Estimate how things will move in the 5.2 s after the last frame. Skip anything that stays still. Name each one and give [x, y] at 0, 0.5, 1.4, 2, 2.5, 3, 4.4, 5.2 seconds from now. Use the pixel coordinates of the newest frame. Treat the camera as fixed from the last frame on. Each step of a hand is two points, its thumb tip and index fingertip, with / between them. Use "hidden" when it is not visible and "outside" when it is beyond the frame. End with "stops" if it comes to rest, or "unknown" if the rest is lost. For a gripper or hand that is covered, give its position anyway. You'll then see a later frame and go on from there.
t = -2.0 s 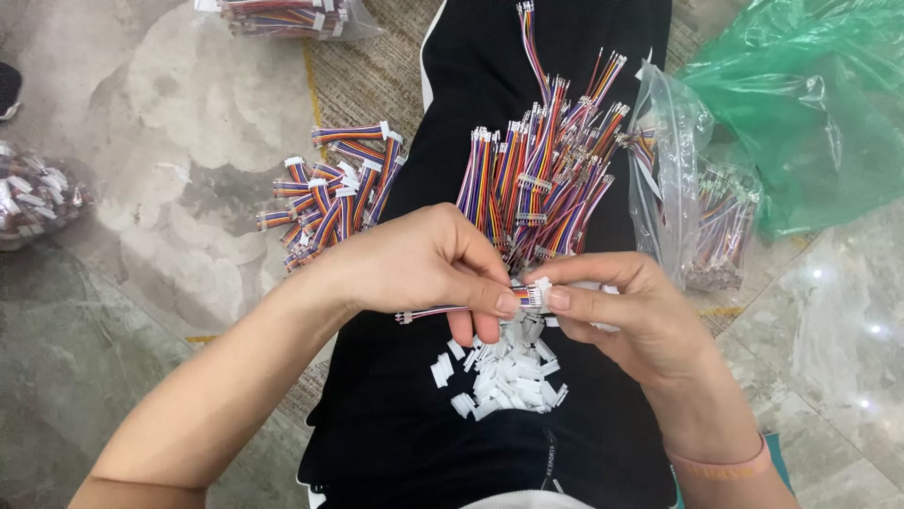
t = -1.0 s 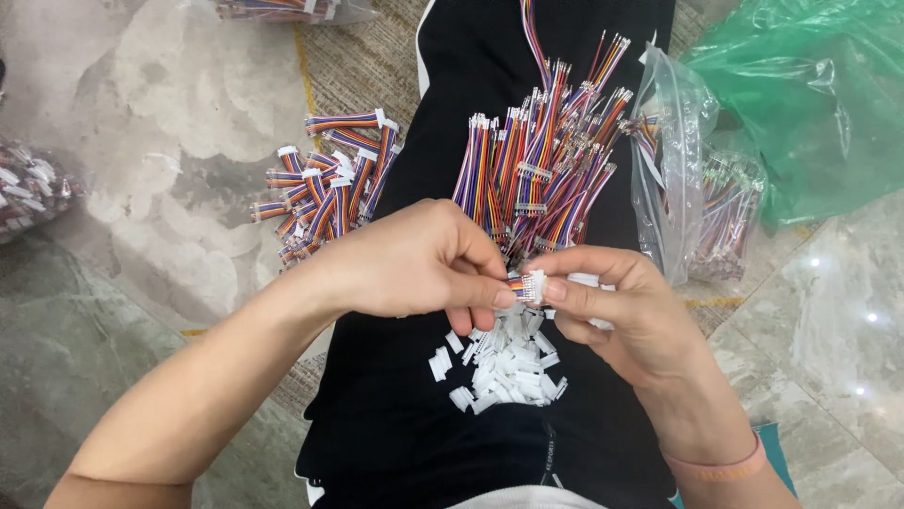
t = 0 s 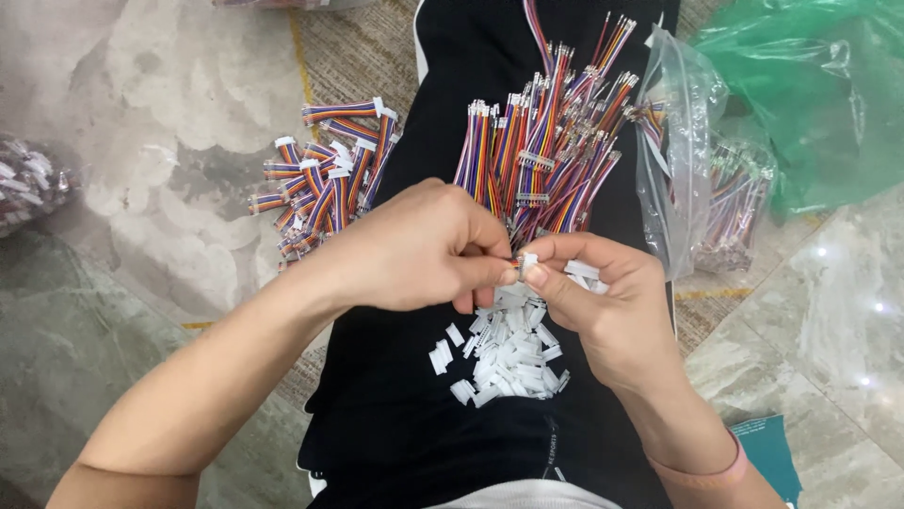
multicolored ribbon cable: [492, 269] [490, 278] [496, 266] [491, 269] [353, 203] [305, 262] stops
multicolored ribbon cable: hidden hidden hidden hidden hidden [542, 105] [499, 214] [494, 274]
white plastic connector: [528, 264] [532, 271] [525, 264] [516, 270] [395, 198] [300, 292] stops
handful of white plastic connectors: [585, 277] [588, 281] [575, 277] [567, 286] [590, 306] [593, 295] hidden [577, 298]
left hand: [502, 279]/[490, 299] [504, 264]/[489, 294] [500, 277]/[479, 307] [489, 277]/[473, 304] [375, 210]/[372, 217] [524, 163]/[504, 168] [512, 227]/[534, 229] [525, 267]/[535, 281]
right hand: [536, 276]/[529, 258] [544, 276]/[534, 258] [529, 277]/[522, 259] [519, 284]/[515, 266] [574, 238]/[545, 234] [578, 216]/[559, 200] [518, 292]/[499, 285] [547, 238]/[529, 230]

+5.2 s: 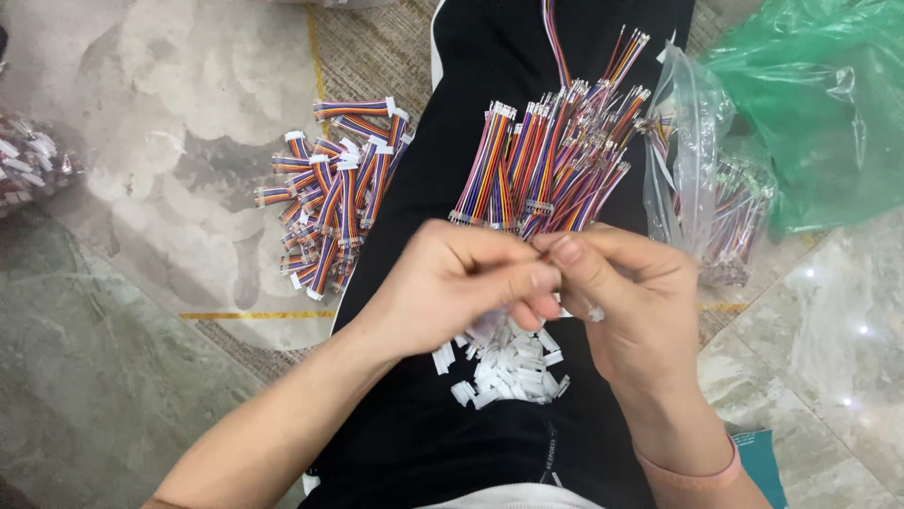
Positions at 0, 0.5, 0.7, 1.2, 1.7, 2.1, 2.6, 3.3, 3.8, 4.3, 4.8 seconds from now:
multicolored ribbon cable: [511, 283] [506, 268] [501, 270] [505, 274] [512, 298] [508, 316] [473, 320] [475, 313] [486, 304] [495, 304] [498, 295]
white plastic connector: hidden hidden hidden [557, 258] [525, 274] [535, 301] [542, 305] [538, 304] [532, 299] [530, 300] [529, 291]
handful of white plastic connectors: [593, 311] [584, 282] [588, 298] [575, 299] [589, 333] [586, 320] [587, 309] [585, 304] [581, 303] [576, 303] [573, 302]
left hand: [543, 277]/[552, 291] [521, 261]/[541, 269] [512, 262]/[529, 271] [511, 278]/[530, 278] [521, 307]/[528, 322] [523, 329]/[523, 345] [512, 319]/[512, 334] [510, 315]/[496, 333] [504, 310]/[491, 327] [504, 311]/[497, 337] [508, 308]/[482, 336]
right hand: [566, 250]/[548, 240] [613, 249]/[551, 191] [571, 265]/[541, 218] [591, 280]/[534, 235] [563, 299]/[538, 270] [556, 315]/[537, 293] [556, 318]/[540, 302] [550, 314]/[539, 298] [540, 307]/[533, 293] [542, 307]/[531, 292] [535, 305]/[529, 287]

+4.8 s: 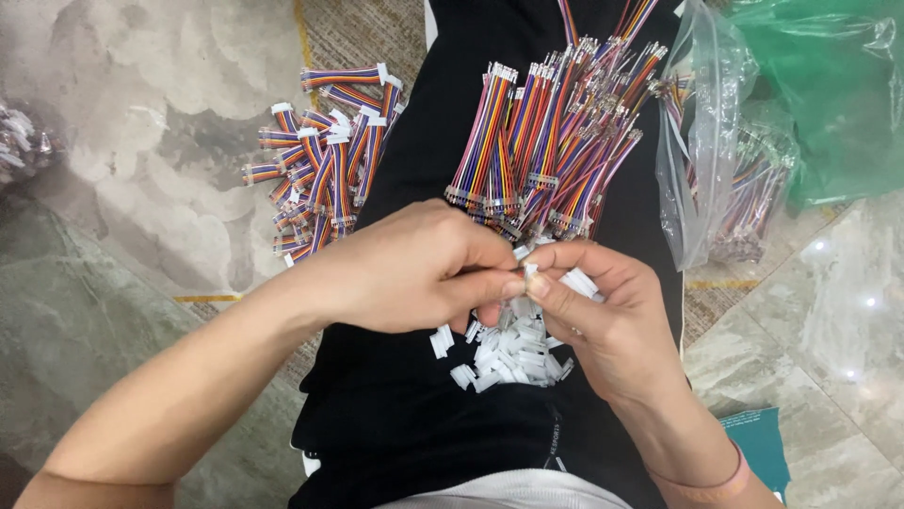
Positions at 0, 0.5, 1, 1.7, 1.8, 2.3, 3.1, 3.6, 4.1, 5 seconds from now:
multicolored ribbon cable: [497, 277] [494, 270] [513, 252] [514, 253] [512, 252] [509, 255] [492, 239] [394, 238] [294, 238] [294, 238]
multicolored ribbon cable: hidden hidden hidden hidden hidden hidden hidden hidden [532, 144] [504, 197]
white plastic connector: [531, 273] [527, 267] [541, 253] [542, 254] [539, 253] [540, 253] [525, 241] [399, 243] [268, 245] [268, 245]
handful of white plastic connectors: [579, 284] [575, 285] [583, 301] [587, 292] [585, 291] [584, 288] [568, 266] [580, 290] hidden hidden
left hand: [508, 292]/[480, 322] [501, 280]/[483, 304] [511, 265]/[523, 255] [509, 268]/[504, 255] [510, 265]/[504, 252] [509, 274]/[533, 238] [502, 260]/[515, 235] [467, 184]/[431, 148] [513, 188]/[473, 246] [513, 238]/[543, 228]
right hand: [538, 287]/[532, 268] [532, 283]/[527, 267] [550, 257]/[539, 243] [554, 260]/[542, 240] [551, 261]/[539, 240] [554, 259]/[549, 238] [534, 253]/[529, 235] [566, 223]/[538, 214] [514, 235]/[495, 251] [512, 279]/[496, 287]

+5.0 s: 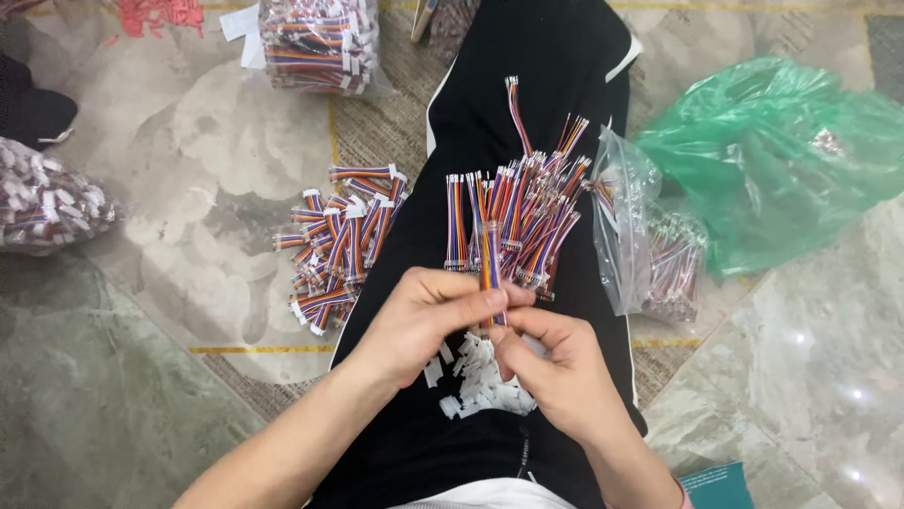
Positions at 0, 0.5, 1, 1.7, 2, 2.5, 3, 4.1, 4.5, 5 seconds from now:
multicolored ribbon cable: [492, 276] [485, 302] [519, 381] [504, 346] [508, 358] [504, 365] [502, 375] [483, 348] [496, 345] [505, 341]
white plastic connector: hidden hidden hidden [549, 306] [543, 314] [530, 323] [535, 344] [533, 332] stops
handful of white plastic connectors: hidden hidden hidden [573, 336] [573, 335] [572, 361] [570, 341] [579, 335] stops
left hand: [497, 301]/[519, 296] [483, 257]/[517, 253] [544, 341]/[542, 359] [519, 324]/[517, 336] [522, 336]/[525, 350] [524, 343]/[528, 354] [522, 368]/[522, 377] [503, 345]/[504, 356] stops
right hand: [499, 339]/[487, 347] [502, 358]/[487, 356] [547, 296]/[530, 299] [552, 307]/[531, 268] [546, 315]/[528, 277] [538, 322]/[520, 306] [533, 344]/[521, 324] [541, 334]/[532, 312] [540, 336]/[530, 316] [526, 339]/[526, 324]

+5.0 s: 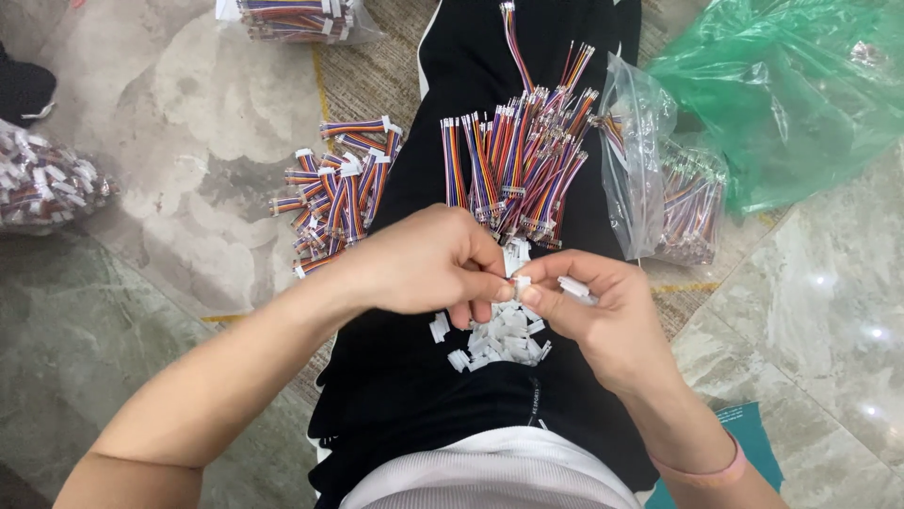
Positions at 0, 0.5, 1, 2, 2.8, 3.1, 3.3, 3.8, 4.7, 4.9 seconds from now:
multicolored ribbon cable: [483, 291] [474, 287] [495, 280] [483, 276] [445, 249] [281, 225] stops
multicolored ribbon cable: [452, 167] [452, 167] [452, 167] [452, 167] [452, 167] [452, 167] [445, 179] [479, 227] [477, 271] [471, 272]
white plastic connector: [523, 286] [533, 277] [533, 272] [516, 271] [476, 243] [364, 217] [294, 201] stops
handful of white plastic connectors: [575, 288] [585, 281] [585, 278] [566, 279] [551, 299] [546, 306] [542, 309] [545, 269] [568, 302] [553, 291]
left hand: [496, 296]/[499, 309] [497, 271]/[498, 296] [496, 290]/[497, 310] [477, 277]/[484, 294] [460, 251]/[455, 262] [457, 192]/[431, 201] [456, 186]/[448, 200] [509, 247]/[513, 262] [502, 267]/[513, 268] [490, 266]/[505, 267]
right hand: [521, 295]/[522, 279] [534, 283]/[532, 264] [534, 280]/[530, 263] [516, 279]/[515, 264] [508, 257]/[505, 251] [520, 235]/[501, 244] [514, 243]/[491, 240] [496, 253]/[497, 258] [536, 238]/[521, 231] [548, 261]/[521, 217]

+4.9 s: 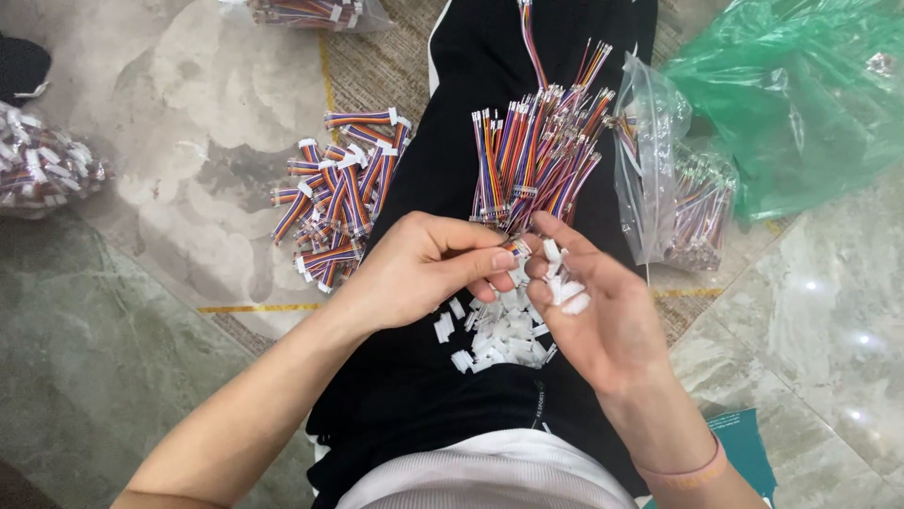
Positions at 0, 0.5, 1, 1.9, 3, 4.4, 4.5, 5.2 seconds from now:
multicolored ribbon cable: [494, 271] [482, 313] [481, 322] [464, 310] [472, 307] [500, 283] [501, 280] [502, 270]
white plastic connector: [551, 252] [519, 276] [527, 291] [536, 295] [539, 301] [532, 282] [532, 277] [528, 271]
handful of white plastic connectors: [566, 290] [559, 321] [580, 331] [587, 328] [592, 317] [586, 290] [583, 287] [578, 287]
left hand: [505, 262]/[519, 264] [511, 306]/[521, 310] [515, 322]/[522, 327] [503, 318]/[503, 326] [506, 313]/[511, 323] [494, 292]/[491, 318] [497, 290]/[492, 319] [502, 284]/[497, 311]
right hand: [564, 260]/[535, 213] [537, 280]/[516, 262] [542, 298]/[521, 280] [546, 302]/[528, 284] [546, 308]/[536, 288] [530, 286]/[533, 267] [529, 281]/[530, 265] [527, 279]/[526, 261]

